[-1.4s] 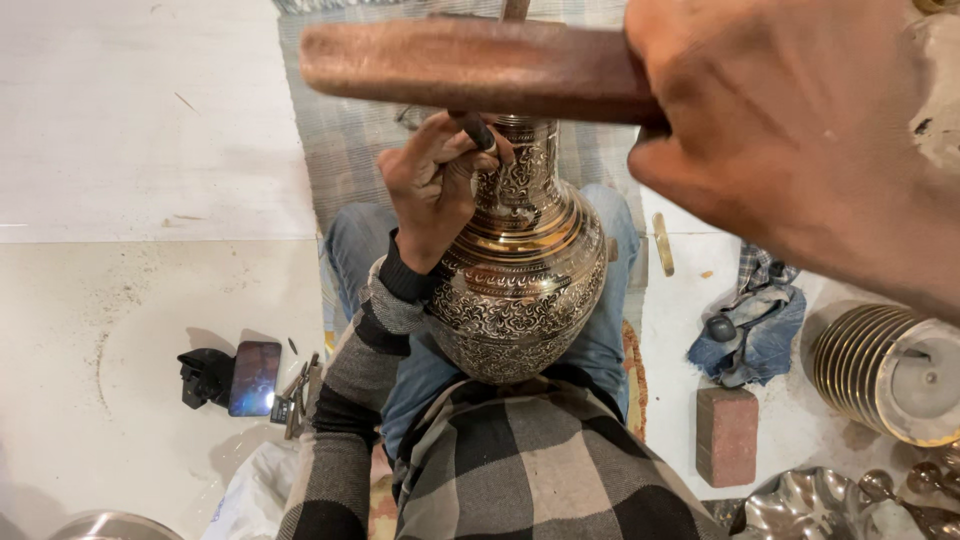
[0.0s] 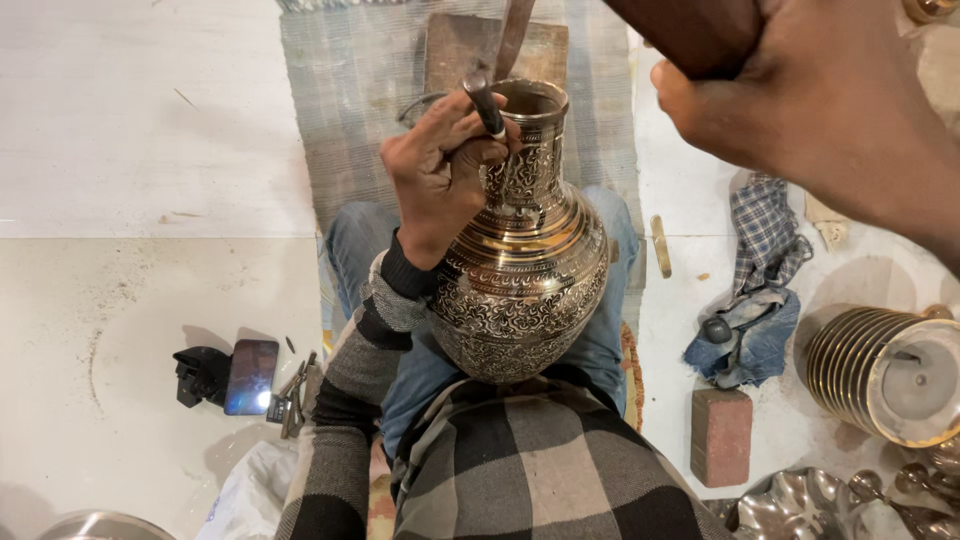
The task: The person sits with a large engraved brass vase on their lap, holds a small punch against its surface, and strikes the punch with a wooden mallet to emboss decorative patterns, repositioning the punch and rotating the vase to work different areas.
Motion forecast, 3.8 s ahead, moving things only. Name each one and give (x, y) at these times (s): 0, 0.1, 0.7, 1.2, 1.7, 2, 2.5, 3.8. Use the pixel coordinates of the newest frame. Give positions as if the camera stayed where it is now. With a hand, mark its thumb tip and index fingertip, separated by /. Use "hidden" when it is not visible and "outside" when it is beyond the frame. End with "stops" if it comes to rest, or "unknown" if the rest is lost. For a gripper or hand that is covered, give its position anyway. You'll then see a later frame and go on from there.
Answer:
wooden mallet: (693, 30) (524, 48) (505, 77) (632, 109) (599, 52) (537, 47) (642, 59) (648, 75)
small metal punch: (486, 108) (491, 115) (494, 133) (527, 119) (517, 108) (515, 113) (519, 113) (524, 118)
left hand: (496, 122)/(495, 88) (493, 124)/(495, 92) (487, 125)/(486, 102) (487, 129)/(514, 93) (487, 129)/(512, 92) (490, 127)/(516, 83) (493, 130)/(521, 90) (471, 142)/(517, 96)
right hand: (686, 111)/(705, 74) (699, 110)/(702, 65) (692, 134)/(684, 82) (624, 209)/(642, 187) (711, 138)/(722, 98) (696, 139)/(711, 83) (656, 110)/(673, 57) (678, 145)/(714, 136)

